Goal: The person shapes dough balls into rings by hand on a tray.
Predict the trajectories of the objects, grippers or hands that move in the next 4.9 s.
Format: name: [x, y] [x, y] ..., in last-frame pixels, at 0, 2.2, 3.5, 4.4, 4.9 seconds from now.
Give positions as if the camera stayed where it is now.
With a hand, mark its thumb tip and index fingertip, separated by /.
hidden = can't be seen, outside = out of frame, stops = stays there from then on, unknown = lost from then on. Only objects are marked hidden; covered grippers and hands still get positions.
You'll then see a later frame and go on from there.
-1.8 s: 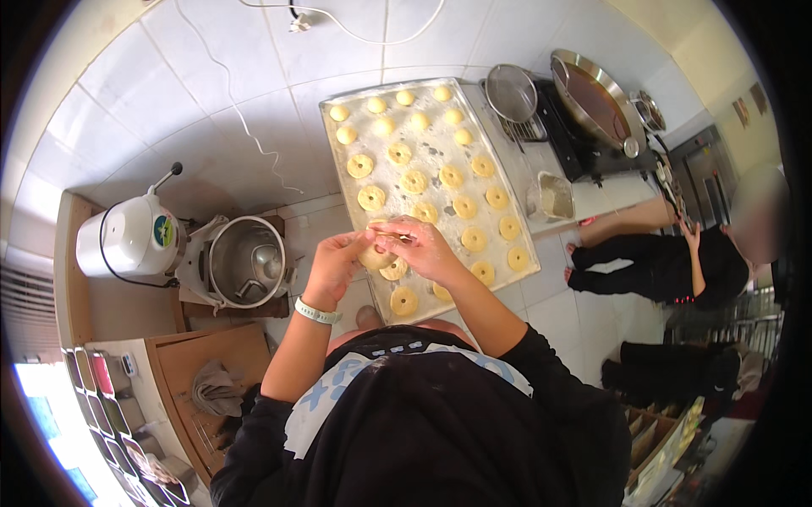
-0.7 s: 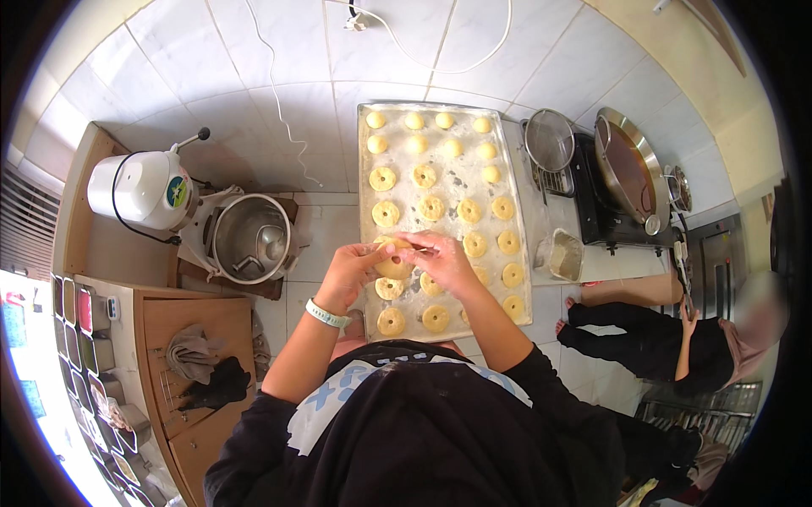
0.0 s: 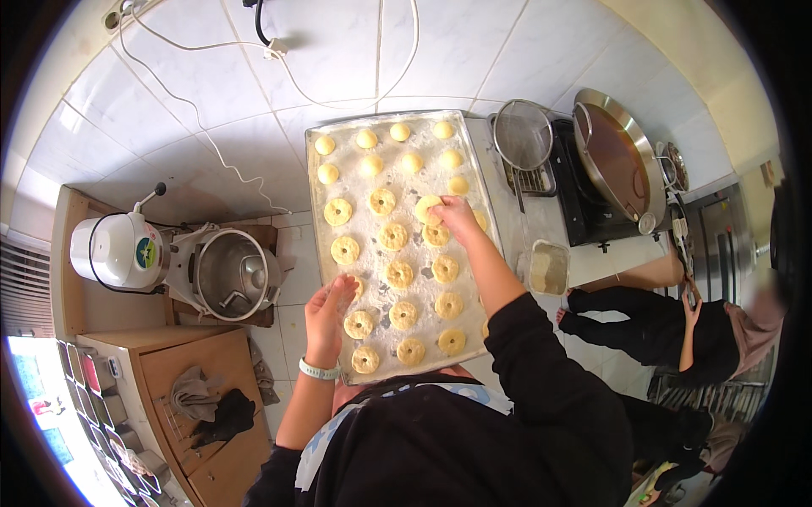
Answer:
yellow dough piece: [457, 185] [457, 185] [431, 230] [289, 325] [268, 349]
left hand: [339, 283]/[348, 278] [340, 279]/[370, 274] [346, 293]/[369, 289] [316, 294]/[323, 284] [283, 311]/[282, 297]

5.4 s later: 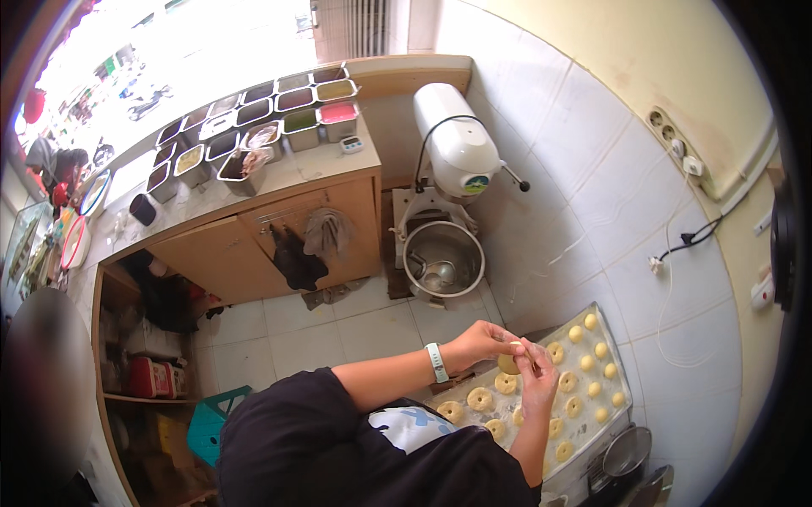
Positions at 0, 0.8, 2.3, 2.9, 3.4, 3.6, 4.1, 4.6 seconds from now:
yellow dough piece: [510, 360] [501, 352] [520, 374] [548, 396] [578, 430] [586, 433] stops
left hand: [520, 347]/[521, 346] [505, 339]/[507, 343] [517, 363]/[512, 373] [541, 390]/[532, 396] [536, 372]/[532, 376] [521, 370]/[519, 376] [523, 369]/[521, 376] [535, 381]/[529, 394]
right hand: [522, 357]/[528, 344] [519, 349]/[524, 338] [515, 382]/[524, 374] [534, 403]/[544, 394] [564, 434]/[567, 430] [574, 434]/[577, 431] [552, 506]/[551, 506] outside

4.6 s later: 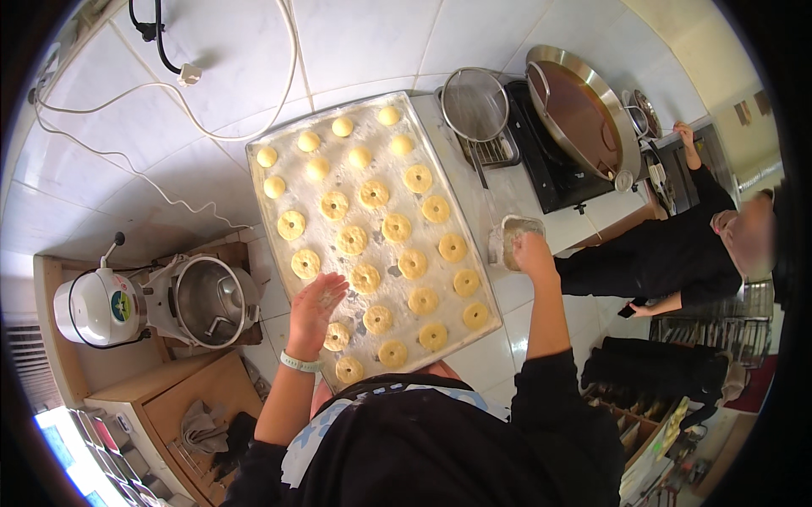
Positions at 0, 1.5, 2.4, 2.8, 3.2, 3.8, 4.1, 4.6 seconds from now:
yellow dough piece: [401, 146] [401, 146] [403, 153] [336, 284] [279, 321] [260, 360] [258, 366] [257, 370]
left hand: [317, 275]/[337, 275] [299, 266]/[328, 254] [310, 280]/[334, 270] [327, 286]/[343, 284] [288, 310]/[305, 303] [266, 337]/[265, 319] [261, 335]/[265, 319] [257, 337]/[269, 325]
right hand: [514, 239]/[515, 242] [408, 155]/[408, 136] [403, 166]/[411, 151] [343, 294]/[347, 276] [308, 328]/[300, 311] [283, 331]/[276, 311] [279, 334]/[270, 316] [283, 334]/[273, 317]

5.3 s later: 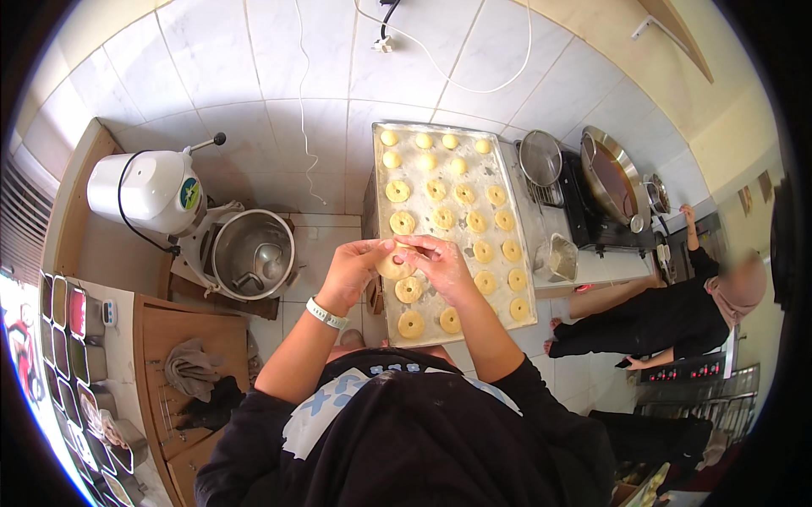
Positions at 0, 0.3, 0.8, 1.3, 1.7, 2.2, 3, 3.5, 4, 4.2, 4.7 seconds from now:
yellow dough piece: [396, 260] [401, 261] [411, 262] [424, 259] [445, 245] [493, 174] stops
left hand: [388, 242]/[395, 245] [391, 241]/[399, 247] [402, 243]/[407, 251] [417, 245]/[418, 255] [430, 231]/[428, 235] [356, 264]/[361, 265] [383, 233]/[389, 236] [419, 213]/[438, 228] [390, 200]/[420, 208] [369, 226]/[396, 229] [356, 243]/[377, 243]
right hand: [405, 253]/[401, 240] [409, 254]/[405, 241] [420, 255]/[417, 241] [431, 259]/[428, 243] [442, 253]/[434, 245] [487, 178]/[484, 174] [547, 268]/[547, 269] [533, 231]/[533, 227] [449, 176]/[459, 157] [441, 182]/[449, 162] [459, 176]/[459, 160]

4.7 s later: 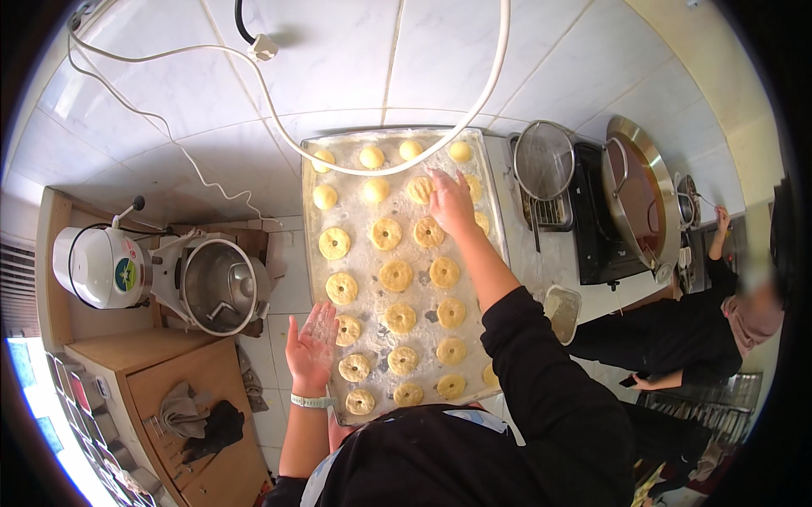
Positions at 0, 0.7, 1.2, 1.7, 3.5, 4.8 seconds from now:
yellow dough piece: [420, 190] [421, 191] [358, 329] [314, 368] [308, 397] [398, 280]
left hand: [289, 319]/[319, 306] [293, 324]/[318, 311] [344, 326]/[366, 327] [321, 345]/[338, 343] [305, 361]/[321, 355] [328, 321]/[333, 307]
right hand: [427, 196]/[427, 173] [425, 202]/[426, 190] [367, 325]/[375, 315] [336, 368]/[335, 352] [331, 372]/[327, 350] [402, 274]/[397, 264]

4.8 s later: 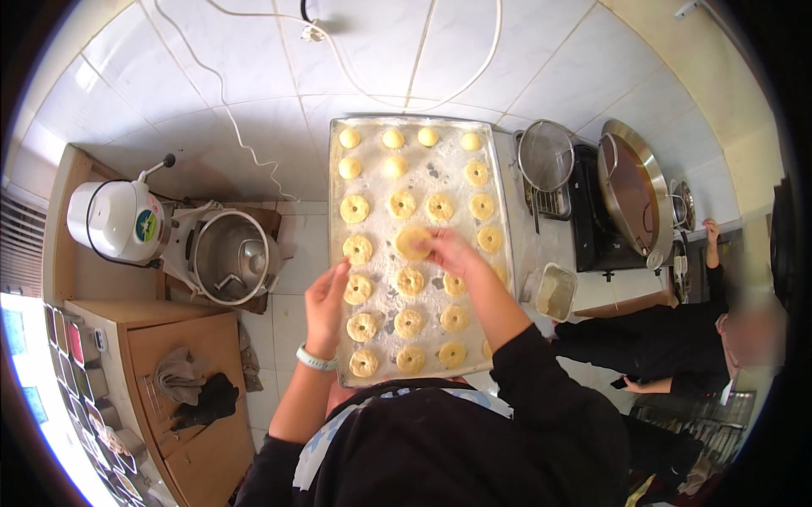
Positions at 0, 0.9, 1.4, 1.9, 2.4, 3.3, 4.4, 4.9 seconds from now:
yellow dough piece: [412, 242] [440, 173] stops
yellow dough piece: [395, 166] [395, 166] [395, 166] [395, 166] [395, 166] [394, 169] [315, 296] [300, 318]
left hand: [346, 271]/[350, 262] [324, 278]/[335, 278] [351, 266]/[368, 269] [329, 202]/[378, 206] [281, 289]/[314, 277] [280, 301]/[302, 289] [321, 293]/[334, 291] [306, 306]/[308, 288]
right hand: [415, 241]/[410, 234] [549, 290]/[550, 296] [545, 285]/[549, 277] [392, 200]/[401, 169] [382, 188]/[390, 160] [406, 179]/[401, 173] [335, 308]/[338, 289] [325, 310]/[324, 290]

